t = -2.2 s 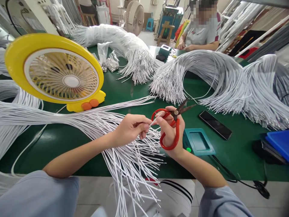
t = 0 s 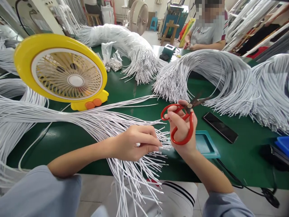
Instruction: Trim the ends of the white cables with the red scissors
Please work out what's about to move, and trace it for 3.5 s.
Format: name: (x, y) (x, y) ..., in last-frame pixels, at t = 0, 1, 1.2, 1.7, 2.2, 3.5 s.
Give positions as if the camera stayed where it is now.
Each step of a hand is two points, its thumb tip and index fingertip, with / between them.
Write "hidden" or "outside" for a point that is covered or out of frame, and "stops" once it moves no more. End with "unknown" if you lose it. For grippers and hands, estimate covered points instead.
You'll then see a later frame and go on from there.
red-handled scissors: (185, 116) (172, 120) (194, 116) (205, 116) (184, 116) (203, 116)
white cable: (151, 145) (149, 124) (149, 120) (134, 105) hidden hidden
white cable: hidden hidden hidden hidden (156, 139) (135, 103)
left hand: (158, 144)/(161, 146) (154, 120)/(154, 126) (148, 115)/(149, 117) (137, 109)/(137, 110) (159, 138)/(161, 142) (134, 109)/(137, 110)
right hand: (170, 112)/(178, 102) (155, 121)/(164, 109) (175, 111)/(185, 102) (187, 108)/(200, 99) (169, 112)/(177, 102) (184, 109)/(196, 100)

